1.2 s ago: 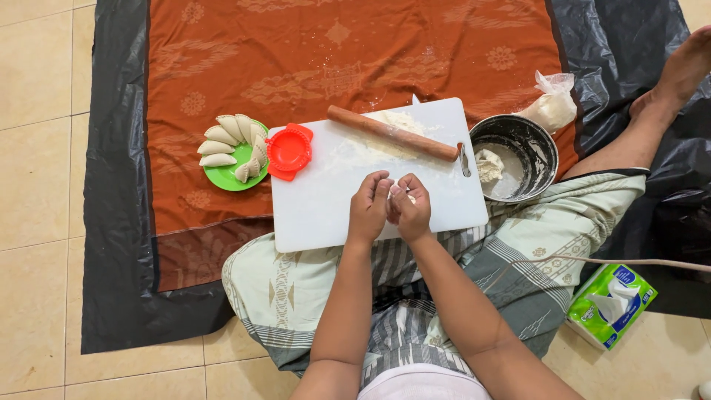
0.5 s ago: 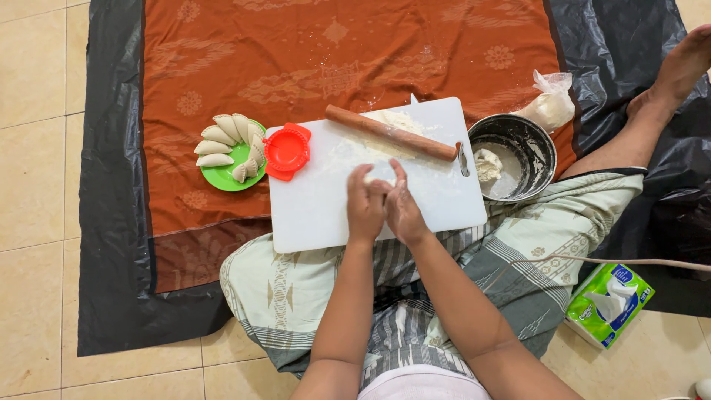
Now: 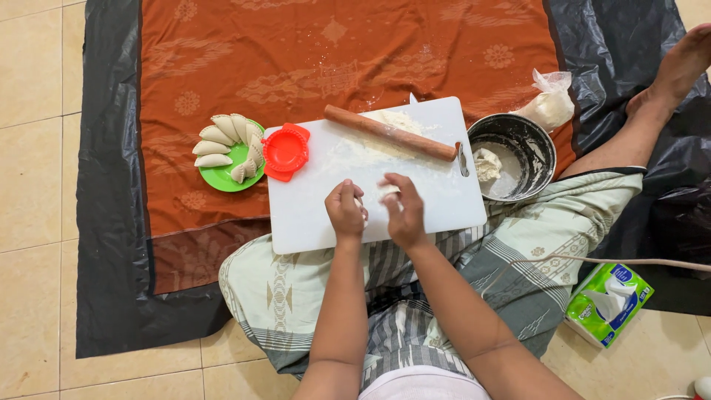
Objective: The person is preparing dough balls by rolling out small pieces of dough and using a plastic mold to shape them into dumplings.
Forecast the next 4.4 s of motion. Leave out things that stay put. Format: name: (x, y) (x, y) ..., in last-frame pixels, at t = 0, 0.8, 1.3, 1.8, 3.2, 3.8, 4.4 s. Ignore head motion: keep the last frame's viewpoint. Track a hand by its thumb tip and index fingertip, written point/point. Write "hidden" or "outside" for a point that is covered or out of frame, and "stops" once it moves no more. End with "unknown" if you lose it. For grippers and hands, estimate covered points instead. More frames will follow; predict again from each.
small white dough ball: (360, 204) (396, 196) (418, 191) (349, 196) (389, 183) (357, 205) (402, 191)
left hand: (346, 182)/(361, 196) (373, 181)/(386, 184) (377, 180)/(383, 174) (333, 181)/(354, 194) (390, 188)/(387, 172) (346, 182)/(360, 211) (383, 188)/(404, 178)
right hand: (388, 192)/(383, 174) (380, 193)/(389, 202) (400, 179)/(405, 198) (399, 186)/(373, 184) (395, 185)/(387, 184) (375, 205)/(358, 195) (417, 173)/(406, 190)

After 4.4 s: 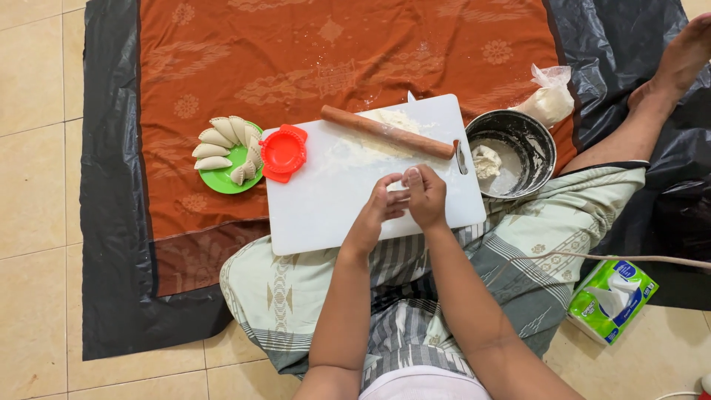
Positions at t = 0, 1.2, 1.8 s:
small white dough ball: (400, 187) (346, 203) (412, 192)
left hand: (379, 184)/(402, 174) (333, 176)/(346, 195) (356, 177)/(373, 176)
right hand: (415, 168)/(404, 186) (394, 190)/(361, 180) (395, 178)/(408, 171)

